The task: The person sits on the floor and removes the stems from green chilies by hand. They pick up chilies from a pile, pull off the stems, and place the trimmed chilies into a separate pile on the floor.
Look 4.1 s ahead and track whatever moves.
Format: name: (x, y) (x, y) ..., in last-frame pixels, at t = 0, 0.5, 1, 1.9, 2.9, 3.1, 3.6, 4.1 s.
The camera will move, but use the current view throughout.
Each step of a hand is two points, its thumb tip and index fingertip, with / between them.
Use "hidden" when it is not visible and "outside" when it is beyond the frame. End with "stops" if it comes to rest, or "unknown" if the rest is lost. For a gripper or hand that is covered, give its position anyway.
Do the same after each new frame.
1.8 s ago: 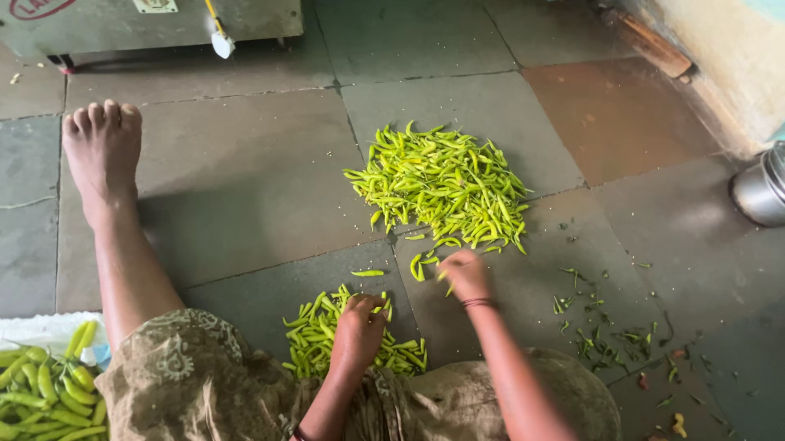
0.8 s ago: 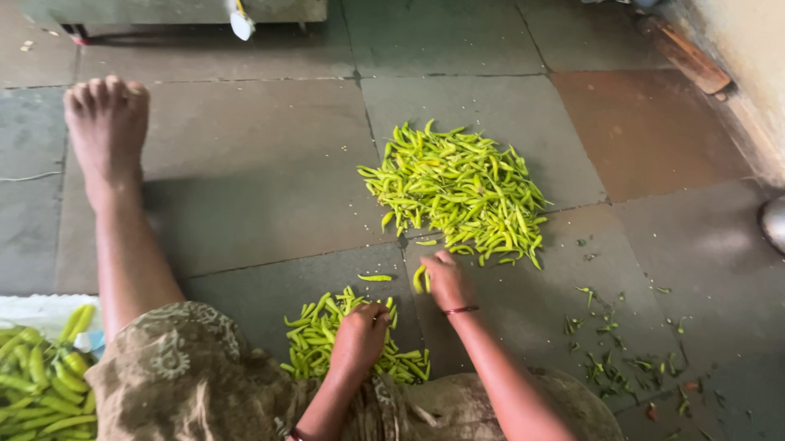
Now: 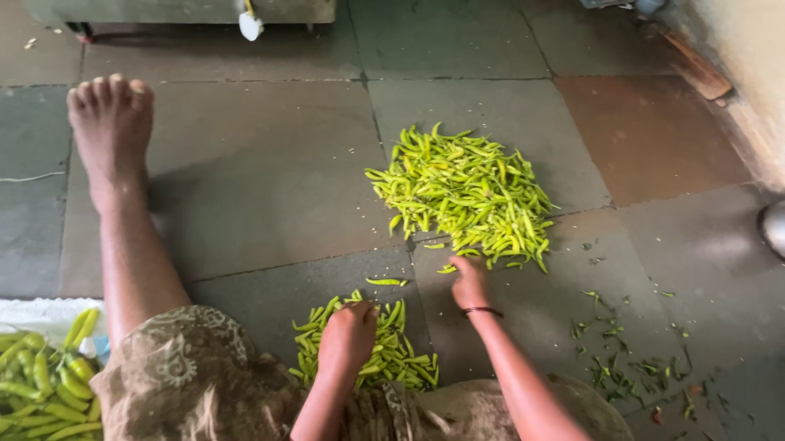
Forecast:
curved green chili: hidden hidden hidden hidden (542, 286) (539, 284) (541, 276) (515, 286)
left hand: (374, 312)/(370, 308) (404, 293)/(393, 273) (400, 281)/(390, 277) (375, 310)/(366, 285) (496, 277)/(495, 263) (453, 295)/(453, 287) (479, 293)/(479, 290) (419, 355)/(417, 350)
right hand: (451, 277)/(444, 268) (407, 304)/(394, 294) (439, 276)/(434, 268) (440, 363)/(436, 339) (548, 272)/(544, 268) (548, 273)/(543, 269) (550, 270)/(548, 264) (525, 272)/(523, 272)

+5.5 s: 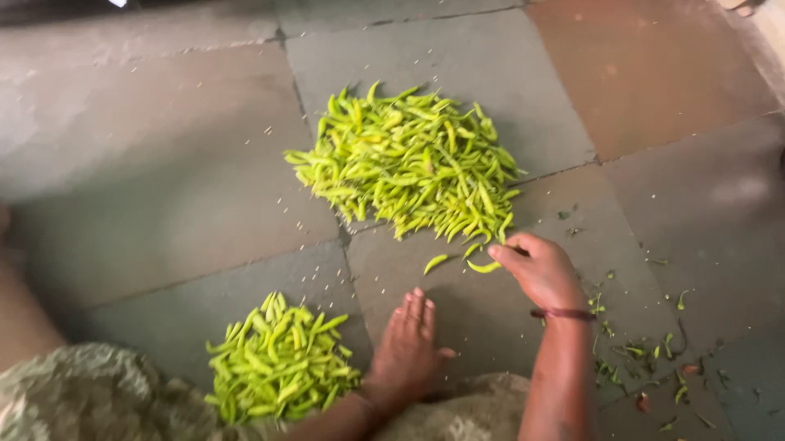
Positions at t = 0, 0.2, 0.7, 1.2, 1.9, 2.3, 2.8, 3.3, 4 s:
curved green chili: (485, 266) (529, 251) (611, 238) (496, 285) (352, 343) hidden hidden hidden hidden
left hand: (451, 351)/(426, 297) (549, 370)/(556, 349) (497, 213)/(508, 193) (343, 334)/(340, 320) (342, 353)/(345, 342) (328, 375)/(335, 353) (338, 338)/(341, 326) (350, 371)/(365, 367) (334, 341)/(334, 334)
right hand: (494, 248)/(500, 255) (547, 236)/(551, 246) (650, 227)/(640, 231) (480, 236)/(482, 233) (351, 320)/(357, 332) (393, 263)/(401, 256) (353, 335)/(346, 338) (432, 344)/(432, 342) (416, 343)/(415, 345)

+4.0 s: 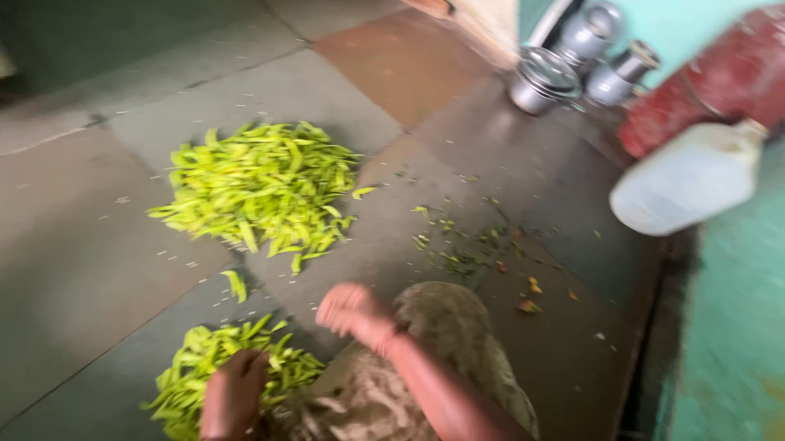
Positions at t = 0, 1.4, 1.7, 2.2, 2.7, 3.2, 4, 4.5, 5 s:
bunch of chili stems: (464, 245) (464, 245) (471, 205) (518, 264) stops
right hand: (327, 313)/(327, 315) (420, 188)/(420, 182) (444, 209)/(446, 203) (499, 277)/(501, 270) (346, 260)/(341, 254) (290, 304)/(286, 294) (310, 332)/(316, 335) (303, 316)/(309, 325) (302, 314)/(298, 315)

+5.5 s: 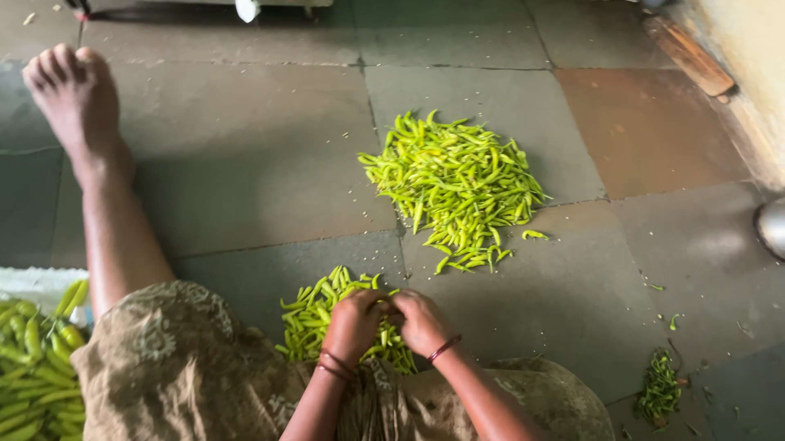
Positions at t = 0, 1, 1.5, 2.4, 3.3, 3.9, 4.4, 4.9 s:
left hand: (383, 305)/(383, 293) (347, 283)/(351, 277) (397, 294)/(395, 293) (388, 296)/(393, 292) (384, 298)/(385, 302) (367, 271)/(367, 256) (369, 296)/(376, 285) (396, 313)/(398, 308)
right hand: (394, 313)/(392, 305) (455, 268)/(451, 256) (404, 313)/(404, 311) (410, 305)/(403, 298) (396, 305)/(395, 309) (426, 269)/(425, 268) (469, 258)/(465, 249) (442, 280)/(443, 270)

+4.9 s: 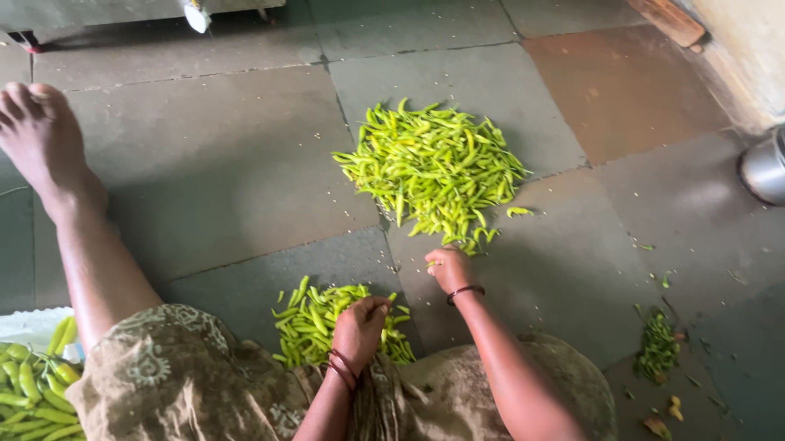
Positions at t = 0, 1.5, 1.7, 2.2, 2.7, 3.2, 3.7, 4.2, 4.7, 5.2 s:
slender green chili: hidden (449, 256) (449, 256) (428, 276) (380, 286) hidden hidden hidden hidden hidden
small green chili: hidden hidden hidden hidden (470, 266) (470, 266) (470, 266) (460, 262) (406, 292) (407, 287)
left hand: (384, 307)/(386, 301) (372, 306)/(372, 298) (371, 304)/(372, 298) (371, 306)/(372, 301) (383, 297)/(381, 289) (391, 307)/(386, 306) (369, 313)/(364, 302) (356, 301)/(358, 295) (357, 300)/(360, 295) (361, 296)/(366, 290)
right hand: (429, 266)/(429, 257) (466, 247)/(464, 235) (462, 249)/(460, 246) (440, 262)/(438, 259) (399, 306)/(397, 311) (405, 311)/(407, 313) (514, 266)/(515, 265) (461, 251)/(465, 250) (407, 283)/(409, 282) (413, 273)/(412, 265)

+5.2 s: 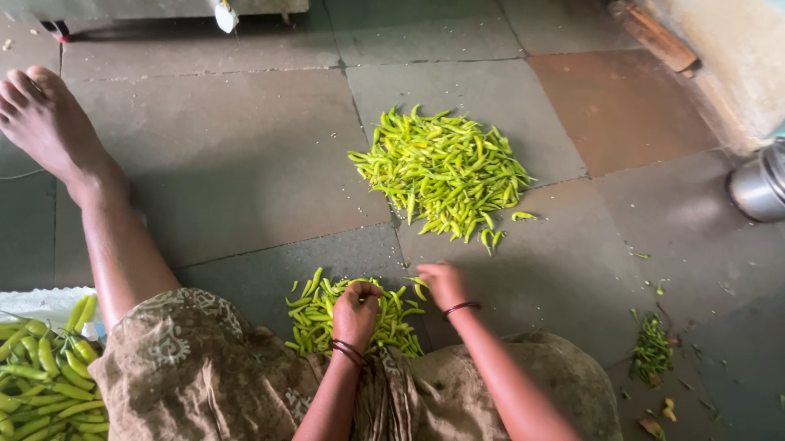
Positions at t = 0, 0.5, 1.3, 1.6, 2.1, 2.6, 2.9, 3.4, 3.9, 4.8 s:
small green chili: (418, 287) (403, 283) hidden hidden hidden hidden hidden hidden hidden hidden
hooked green chili: (486, 239) (486, 239) (486, 239) (486, 239) (486, 239) (486, 239) (486, 237) (445, 259) (385, 292) hidden
left hand: (373, 297)/(377, 291) (389, 295)/(385, 288) (356, 277)/(350, 288) (351, 274)/(346, 280) (358, 280)/(354, 284) (370, 282)/(366, 285) (363, 277)/(363, 281) (383, 289)/(382, 291) (377, 290)/(381, 288) (346, 282)/(345, 280)
right hand: (422, 277)/(421, 269) (399, 276)/(398, 278) (397, 227)/(390, 221) (363, 236)/(363, 232) (564, 312)/(566, 313) (490, 250)/(499, 253) (489, 251)/(493, 252) (398, 302)/(397, 299) (400, 307)/(396, 310) (519, 245)/(518, 245)

